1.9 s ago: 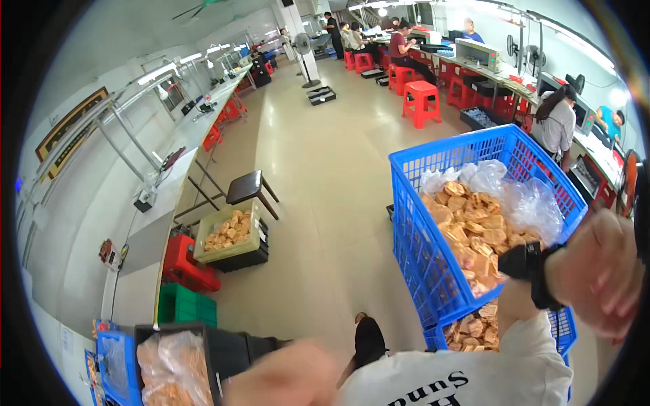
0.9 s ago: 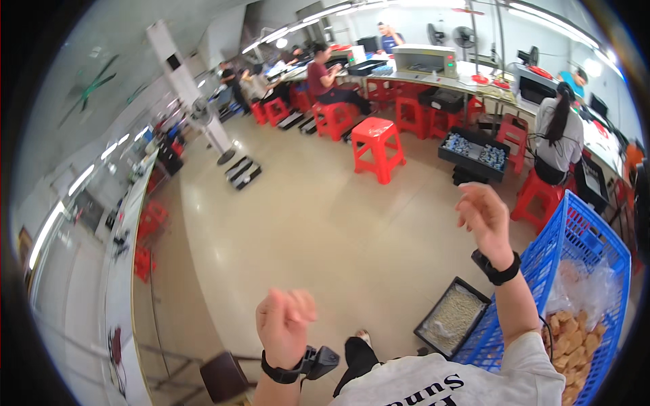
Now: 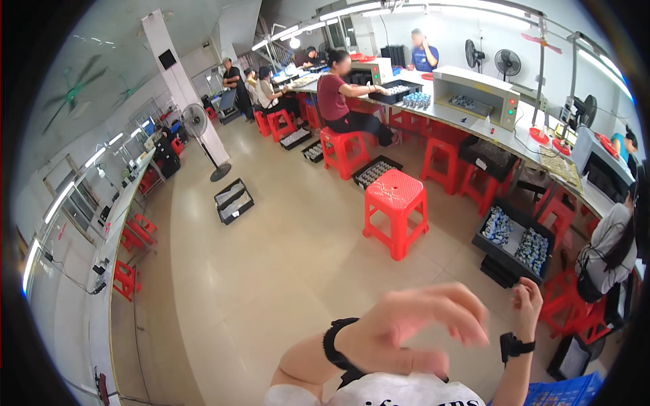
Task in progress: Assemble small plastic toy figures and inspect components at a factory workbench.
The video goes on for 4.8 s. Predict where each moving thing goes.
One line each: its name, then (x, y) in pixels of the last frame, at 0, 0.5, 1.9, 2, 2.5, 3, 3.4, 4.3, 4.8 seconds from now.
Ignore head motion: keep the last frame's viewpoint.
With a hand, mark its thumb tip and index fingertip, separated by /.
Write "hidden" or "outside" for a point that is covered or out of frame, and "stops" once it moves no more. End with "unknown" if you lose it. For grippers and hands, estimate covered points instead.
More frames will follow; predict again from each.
left hand: (437, 352)/(477, 328) (426, 110)/(463, 107) (449, 98)/(459, 100) (442, 96)/(450, 98) (444, 105)/(446, 108) (435, 111)/(437, 113) (453, 103)/(456, 108) (459, 107)/(462, 109) (460, 108)/(462, 110)
right hand: (525, 288)/(525, 281) (517, 194)/(517, 192) (443, 101)/(449, 99) (436, 99)/(441, 99) (472, 112)/(476, 112) (475, 114)/(481, 113) (460, 107)/(462, 104) (466, 109)/(465, 110) (465, 109)/(466, 111)

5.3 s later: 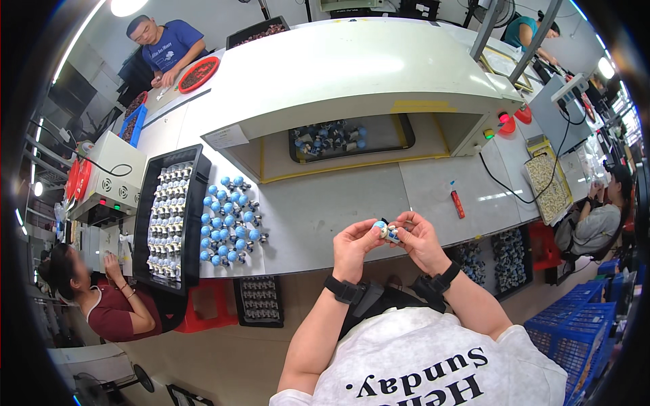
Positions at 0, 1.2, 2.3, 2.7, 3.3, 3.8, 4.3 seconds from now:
left hand: (377, 228)/(377, 221) (377, 233)/(378, 224) (377, 238)/(376, 221) (377, 239)/(378, 226) (380, 248)/(383, 226) stops
right hand: (399, 228)/(397, 220) (400, 232)/(401, 222) (399, 237)/(398, 226) (401, 237)/(401, 226) (397, 246)/(402, 232) (395, 247)/(401, 234) (396, 244)/(399, 228)

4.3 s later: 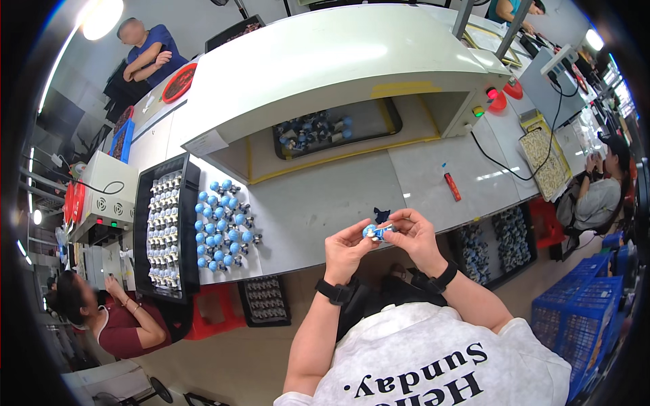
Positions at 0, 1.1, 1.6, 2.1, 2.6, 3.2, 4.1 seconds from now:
blue-haired toy figure: (378, 232) (368, 218) (361, 210) (329, 231) (313, 245) (318, 239) (322, 233)
translucent glue bottle with blue tip: (445, 175) (439, 170) (423, 207) (376, 225) (347, 230) (349, 223) (378, 189)
left hand: (371, 238)/(370, 221) (363, 224)/(354, 206) (356, 217)/(346, 202) (326, 239)/(315, 225) (311, 251)/(297, 239) (315, 246)/(301, 233) (318, 244)/(307, 230)
right hand: (389, 235)/(391, 218) (430, 179)/(435, 167) (417, 218)/(415, 193) (379, 240)/(368, 219) (355, 242)/(348, 226) (355, 238)/(349, 224) (385, 199)/(376, 181)

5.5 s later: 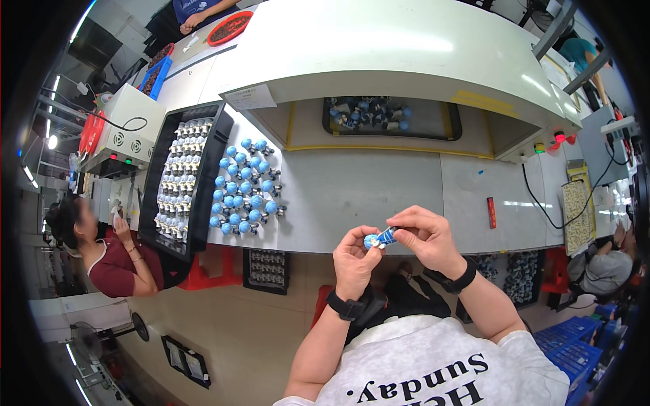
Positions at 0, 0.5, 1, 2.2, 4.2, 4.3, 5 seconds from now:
small dark cloth scrap: hidden hidden hidden (394, 240) (422, 203) stops
right hand: (398, 233)/(391, 223) (401, 240)/(395, 227) (400, 244)/(398, 217) (402, 247)/(398, 231) (422, 218)/(425, 196) (419, 222)/(421, 199) (395, 267)/(397, 248)

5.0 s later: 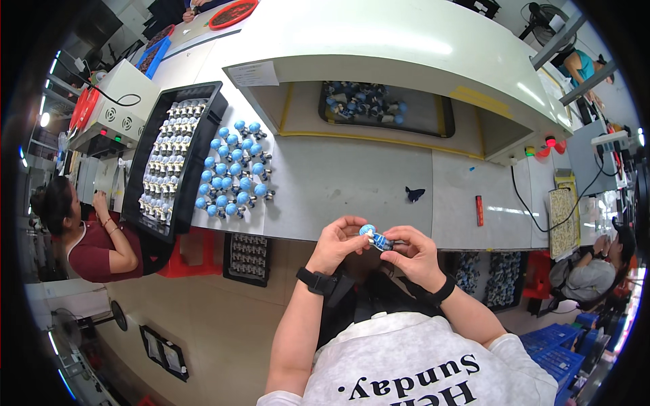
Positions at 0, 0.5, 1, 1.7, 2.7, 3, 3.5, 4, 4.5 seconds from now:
blue-haired toy figure: (376, 239) (376, 243) (382, 236) (384, 234) (383, 231) (382, 232) (377, 233) (390, 233) (399, 231)
left hand: (366, 238)/(365, 224) (368, 241)/(372, 226) (369, 234)/(375, 221) (375, 237)/(376, 214) (377, 236)/(378, 213) (376, 237)/(378, 214) (371, 237)/(372, 215) (380, 236)/(383, 214) (386, 224)/(391, 210)
right hand: (385, 256)/(387, 237) (385, 263)/(390, 241) (400, 238)/(397, 225) (395, 249)/(397, 234) (389, 245)/(392, 234) (388, 247)/(390, 236) (383, 247)/(387, 232) (395, 247)/(401, 231) (404, 247)/(410, 229)

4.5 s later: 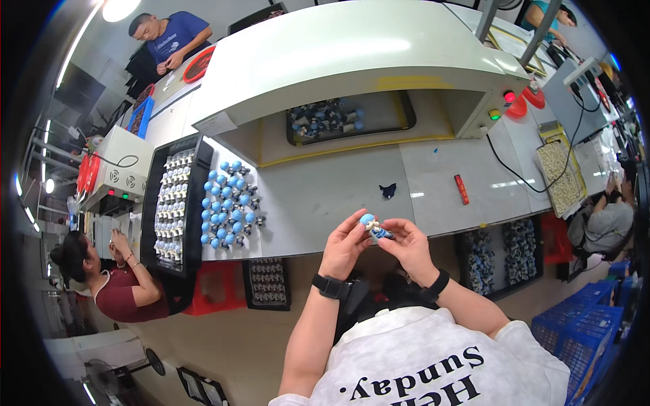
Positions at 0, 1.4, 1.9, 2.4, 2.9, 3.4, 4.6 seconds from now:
blue-haired toy figure: (375, 227) (367, 232) (367, 233) (353, 233) (319, 243) (306, 245) (321, 237)
small dark cloth scrap: (388, 191) (388, 191) (388, 191) (388, 191) (391, 183) (391, 187) (327, 240)
left hand: (359, 224)/(364, 211) (354, 228)/(361, 212) (355, 229)/(362, 215) (342, 229)/(346, 215) (306, 241)/(309, 227) (296, 246)/(294, 231) (312, 239)/(312, 226)
right hand: (381, 241)/(385, 223) (375, 249)/(377, 228) (374, 251)/(377, 230) (380, 231)/(381, 219) (384, 187)/(388, 176) (386, 195)/(389, 181) (337, 243)/(328, 233)

